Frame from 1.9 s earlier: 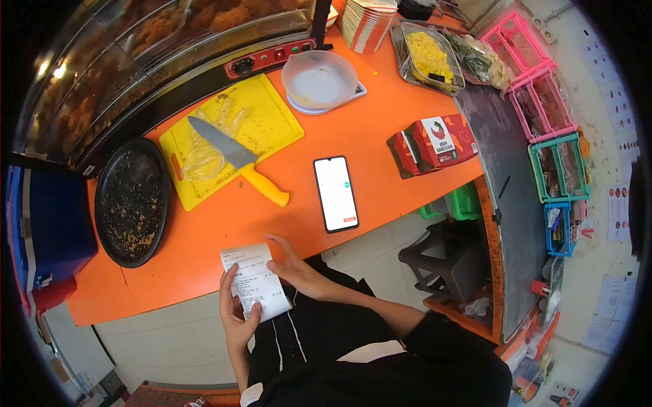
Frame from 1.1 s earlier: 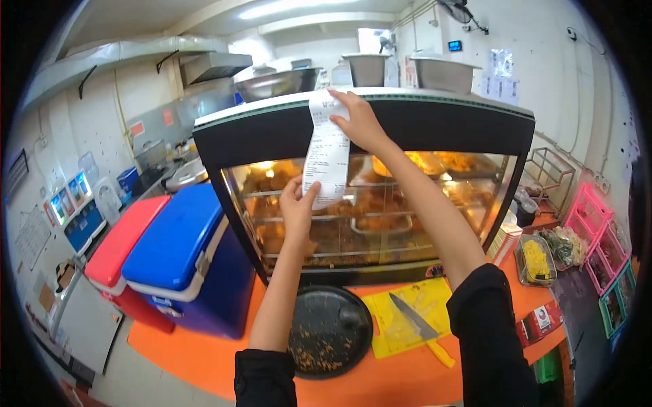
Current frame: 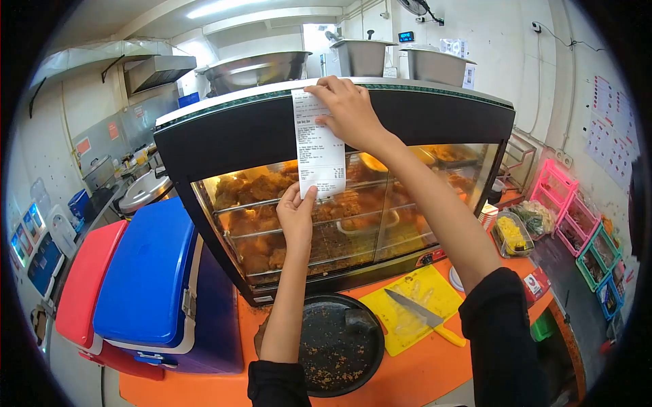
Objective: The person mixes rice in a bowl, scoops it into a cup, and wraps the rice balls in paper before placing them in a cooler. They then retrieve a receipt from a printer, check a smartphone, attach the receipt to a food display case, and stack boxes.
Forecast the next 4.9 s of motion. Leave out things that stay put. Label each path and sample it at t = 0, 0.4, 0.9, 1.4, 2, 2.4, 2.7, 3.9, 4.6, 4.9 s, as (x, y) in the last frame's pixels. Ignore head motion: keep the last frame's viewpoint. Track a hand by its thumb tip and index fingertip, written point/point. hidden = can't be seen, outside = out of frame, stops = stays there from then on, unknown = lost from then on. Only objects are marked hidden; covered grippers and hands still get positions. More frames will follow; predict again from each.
left hand: (314, 185)/(311, 181) (314, 190)/(312, 185) (314, 243)/(303, 226) outside outside unknown
right hand: (320, 116)/(311, 91) (322, 117)/(311, 92) (328, 101)/(324, 96) (329, 114)/(324, 95) (296, 113)/(311, 98) outside unknown

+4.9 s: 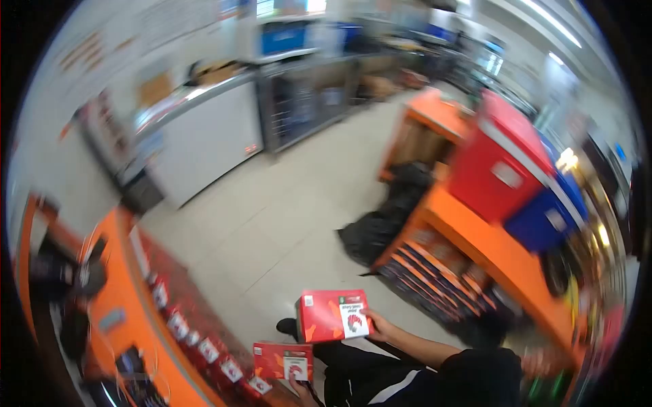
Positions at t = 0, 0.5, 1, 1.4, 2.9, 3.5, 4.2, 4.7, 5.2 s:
smartphone with white screen: hidden (576, 335) (576, 335) (576, 335) (579, 331) (578, 366) outside outside outside
red takeaway box: (282, 362) (463, 357) (561, 326) (565, 314) (567, 318) (567, 318) hidden hidden hidden
red takeaway box: (334, 315) (507, 335) (583, 326) (586, 304) (584, 304) (584, 304) hidden hidden hidden
left hand: (291, 374)/(289, 366) (469, 350)/(460, 338) (569, 321)/(560, 317) (569, 308)/(563, 307) (576, 340)/(576, 332) (580, 365)/(572, 364) outside outside outside
right hand: (358, 312)/(348, 313) (519, 345)/(514, 332) (579, 338)/(573, 340) (585, 314)/(584, 318) (591, 337)/(588, 338) (578, 360)/(571, 360) outside outside outside

